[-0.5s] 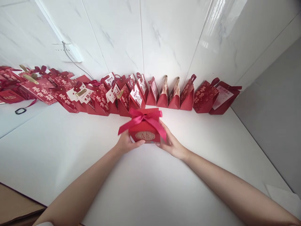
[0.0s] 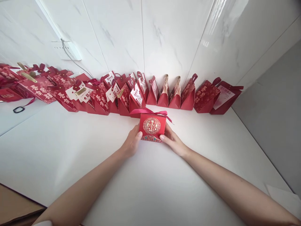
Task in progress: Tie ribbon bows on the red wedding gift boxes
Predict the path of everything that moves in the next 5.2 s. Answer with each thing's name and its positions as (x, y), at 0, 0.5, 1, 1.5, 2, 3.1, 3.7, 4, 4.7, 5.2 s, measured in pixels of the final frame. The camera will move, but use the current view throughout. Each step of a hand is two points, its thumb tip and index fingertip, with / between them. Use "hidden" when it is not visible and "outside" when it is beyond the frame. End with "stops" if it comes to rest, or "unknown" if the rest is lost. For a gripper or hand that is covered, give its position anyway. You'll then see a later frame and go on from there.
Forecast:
red gift box with pink ribbon bow: (152, 127) (154, 124) (154, 124) (154, 124) (154, 124) (154, 124) (154, 124) (153, 120) (151, 124) (151, 124)
right hand: (162, 135)/(157, 118) (164, 129)/(161, 114) (164, 129)/(161, 116) (164, 129)/(160, 117) (164, 129)/(160, 117) (164, 129)/(160, 117) (164, 129)/(160, 116) (160, 135)/(167, 113) (159, 136)/(158, 119) (159, 135)/(158, 121)

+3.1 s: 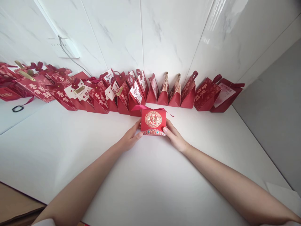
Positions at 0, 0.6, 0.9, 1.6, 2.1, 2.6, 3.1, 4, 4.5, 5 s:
right hand: (163, 127)/(160, 115) (164, 127)/(160, 115) (160, 133)/(166, 112) (158, 134)/(158, 118) stops

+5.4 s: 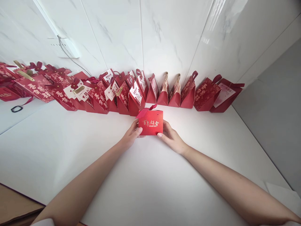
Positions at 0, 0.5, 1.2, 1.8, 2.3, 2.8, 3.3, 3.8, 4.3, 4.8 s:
red gift box with pink ribbon bow: (150, 122) (150, 122) (150, 122) (150, 123) (150, 122) (150, 122) (150, 122) (152, 117) (143, 122) (150, 120)
right hand: (158, 134)/(158, 119) (158, 134)/(158, 120) (158, 134)/(158, 120) (158, 134)/(158, 120) (158, 134)/(158, 120) (158, 134)/(158, 120) (158, 134)/(157, 119) (160, 135)/(164, 115) (156, 142)/(157, 120) (158, 136)/(163, 115)

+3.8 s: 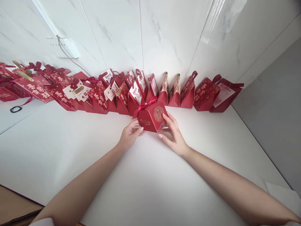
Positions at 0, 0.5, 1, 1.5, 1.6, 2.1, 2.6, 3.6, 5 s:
red gift box with pink ribbon bow: (151, 117) (143, 122) (150, 120) (148, 122) (146, 121) (148, 120) (148, 120) (150, 117) (147, 128)
left hand: (142, 127)/(143, 121) (137, 124)/(143, 120) (138, 130)/(147, 121) (137, 129)/(144, 125) (134, 125)/(141, 127) (135, 125)/(140, 129) (136, 125)/(141, 128) (131, 119)/(144, 122) (135, 128)/(138, 117)
right hand: (160, 135)/(164, 115) (156, 142)/(156, 120) (158, 136)/(163, 115) (160, 135)/(162, 116) (159, 136)/(160, 117) (160, 134)/(161, 116) (160, 133)/(162, 115) (163, 132)/(163, 116) (167, 129)/(166, 123)

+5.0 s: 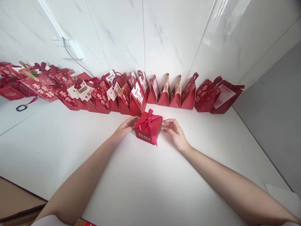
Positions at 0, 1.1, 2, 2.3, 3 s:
red gift box with pink ribbon bow: (148, 127) (144, 140) stops
left hand: (136, 128)/(140, 117) (122, 118)/(136, 120) (144, 133)/(142, 134) (145, 134)/(141, 135) (140, 131)/(139, 129)
right hand: (168, 130)/(167, 123) (165, 134)/(162, 128) (160, 154)/(154, 163) (153, 171)/(151, 181) (165, 138)/(160, 131)

